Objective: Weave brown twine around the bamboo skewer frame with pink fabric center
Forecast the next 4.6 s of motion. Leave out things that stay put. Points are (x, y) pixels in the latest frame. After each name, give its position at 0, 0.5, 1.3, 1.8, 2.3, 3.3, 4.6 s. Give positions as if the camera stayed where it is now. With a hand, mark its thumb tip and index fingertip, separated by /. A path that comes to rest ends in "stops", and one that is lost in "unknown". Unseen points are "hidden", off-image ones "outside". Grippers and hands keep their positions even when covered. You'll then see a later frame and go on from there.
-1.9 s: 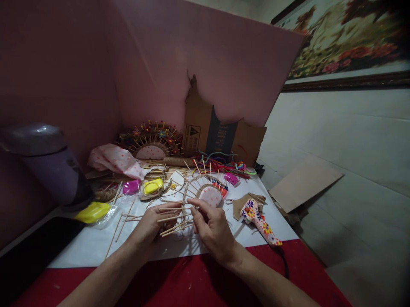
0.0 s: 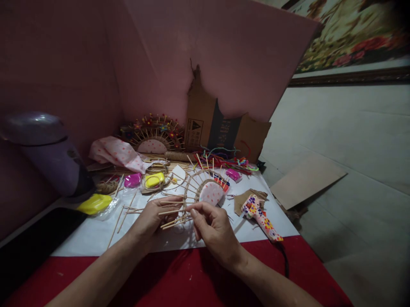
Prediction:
bamboo skewer fan frame with pink fabric center: (206, 188) (206, 188) (203, 190) (211, 188) (219, 184) (230, 180) (239, 174)
brown twine: (185, 212) (185, 215) (179, 222) (182, 224) (186, 223) (189, 226) (191, 222)
left hand: (186, 208)/(186, 200) (185, 208)/(185, 199) (182, 206)/(184, 196) (185, 208)/(186, 195) (184, 206)/(184, 202) (191, 213)/(193, 208) (188, 207)/(184, 215)
right hand: (192, 210)/(186, 210) (197, 204)/(201, 211) (196, 206)/(188, 219) (211, 193)/(208, 197) (215, 192)/(214, 195) (225, 187)/(222, 188) (231, 184)/(229, 186)

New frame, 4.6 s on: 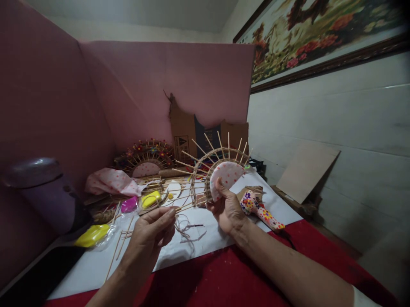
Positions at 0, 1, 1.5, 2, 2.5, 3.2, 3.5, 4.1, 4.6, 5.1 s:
bamboo skewer fan frame with pink fabric center: (221, 171) (222, 171) (223, 177) (222, 177) (218, 178) (215, 181) (216, 181) (214, 187) (215, 186) (217, 183)
left hand: (176, 210)/(175, 219) (176, 212)/(173, 213) (172, 206)/(165, 204) (180, 213)/(176, 212) (181, 214)/(176, 205) (175, 211)/(176, 214) (175, 212)/(175, 211) (170, 212)/(171, 214) (173, 213)/(173, 212) (175, 217)/(176, 208)
right hand: (215, 182)/(216, 185) (215, 182)/(215, 186) (211, 189)/(212, 189) (212, 187)/(211, 190) (210, 189)/(208, 193) (202, 198)/(203, 198) (202, 198)/(202, 200) (198, 201)/(201, 201) (203, 196)/(192, 197) (205, 193)/(193, 196)

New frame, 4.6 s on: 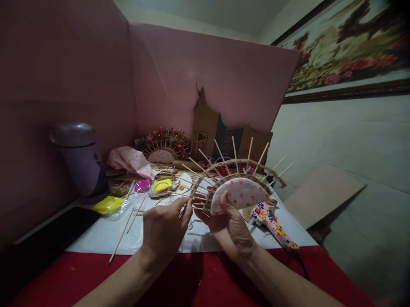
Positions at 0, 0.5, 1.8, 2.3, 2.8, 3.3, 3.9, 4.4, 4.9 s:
bamboo skewer fan frame with pink fabric center: (239, 185) (241, 183) (246, 183) (249, 183) (249, 183) (242, 182) (241, 182) (245, 181) (249, 182)
brown twine: (192, 213) (193, 211) (195, 202) (197, 202) (199, 201) (183, 231) (181, 238) (183, 222) (182, 209)
left hand: (189, 202)/(188, 201) (192, 206)/(193, 198) (193, 206)/(192, 193) (195, 208)/(196, 208) (195, 210)/(198, 207) (199, 205)/(199, 214) (179, 200)/(182, 200) (185, 194)/(180, 196) (182, 198)/(180, 199)
right hand: (223, 192)/(213, 191) (226, 190)/(213, 190) (228, 190)/(220, 188) (233, 186)/(226, 185) (234, 186)/(225, 185) (231, 187)/(219, 186) (230, 187)/(221, 187) (231, 186)/(226, 186) (229, 189)/(229, 188)

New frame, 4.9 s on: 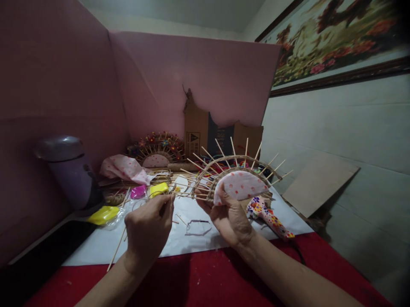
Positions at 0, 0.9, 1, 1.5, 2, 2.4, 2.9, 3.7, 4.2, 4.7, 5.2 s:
bamboo skewer fan frame with pink fabric center: (238, 178) (236, 178) (236, 178) (233, 177) (230, 177) (230, 177) (222, 180) (234, 179) stops
brown twine: (176, 211) (191, 204) (191, 204) (185, 203) (170, 215) (163, 228) (170, 236) (184, 218) (189, 206) stops
left hand: (174, 201)/(173, 202) (189, 213)/(195, 210) (188, 213)/(195, 211) (181, 206)/(186, 201) (172, 196)/(171, 197) (172, 195)/(171, 196) (188, 204)/(185, 208) (187, 209)/(192, 201) (189, 214)/(189, 195) stops
right hand: (220, 187)/(220, 186) (220, 186)/(214, 188) (220, 186)/(214, 188) (215, 188)/(210, 189) (214, 190)/(212, 188) (219, 185)/(213, 186) (212, 192)/(199, 195) (219, 185)/(212, 182) (219, 185)/(216, 185) stops

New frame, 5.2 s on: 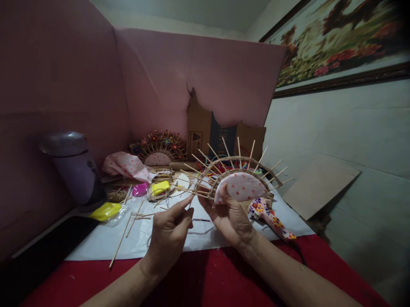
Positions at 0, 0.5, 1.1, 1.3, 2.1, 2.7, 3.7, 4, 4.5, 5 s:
bamboo skewer fan frame with pink fabric center: (238, 180) (239, 179) (234, 177) (229, 177) (228, 177) (225, 176) (224, 176) (221, 179) (220, 181) (226, 178)
brown twine: (190, 206) (190, 204) (179, 224) (174, 228) (168, 229) (182, 209) (167, 221) (183, 224) (185, 221) (190, 217)
left hand: (192, 213)/(193, 195) (195, 210)/(194, 203) (189, 202)/(189, 201) (186, 199)/(186, 201) (177, 198)/(178, 197) (182, 199)/(184, 201) (175, 189)/(169, 190) (193, 202)/(189, 203) (194, 203)/(190, 201) (196, 204)/(199, 201)
right hand: (222, 184)/(218, 183) (225, 183)/(217, 188) (223, 183)/(209, 185) (220, 185)/(203, 190) (215, 187)/(204, 194) (210, 189)/(202, 199) (218, 187)/(206, 196) (216, 192)/(200, 203) (212, 194)/(198, 201) (217, 186)/(200, 195)

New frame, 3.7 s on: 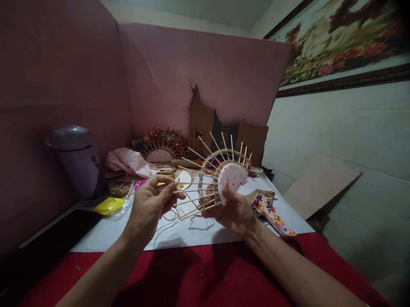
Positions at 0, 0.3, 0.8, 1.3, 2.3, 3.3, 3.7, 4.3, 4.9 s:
bamboo skewer fan frame with pink fabric center: (227, 173) (224, 175) (223, 177) (229, 175) (244, 177) (240, 171) (236, 171) (237, 173) (250, 177)
brown twine: (170, 215) (186, 219) (188, 216) (192, 212) (199, 218) (199, 210) (199, 210) (200, 208) (205, 198)
left hand: (178, 184)/(173, 185) (196, 197)/(192, 198) (197, 198)/(193, 197) (199, 200)/(201, 197) (193, 200)/(191, 195) (191, 193)/(191, 196) (193, 195)/(200, 202) (195, 194)/(199, 204) (205, 190)/(204, 185)
right hand: (221, 183)/(209, 192) (219, 188)/(204, 199) (215, 190)/(201, 197) (220, 183)/(203, 190) (222, 188)/(211, 187) (229, 178)/(219, 177) (228, 177)/(211, 176) (226, 180)/(211, 179) (229, 181)/(220, 178)

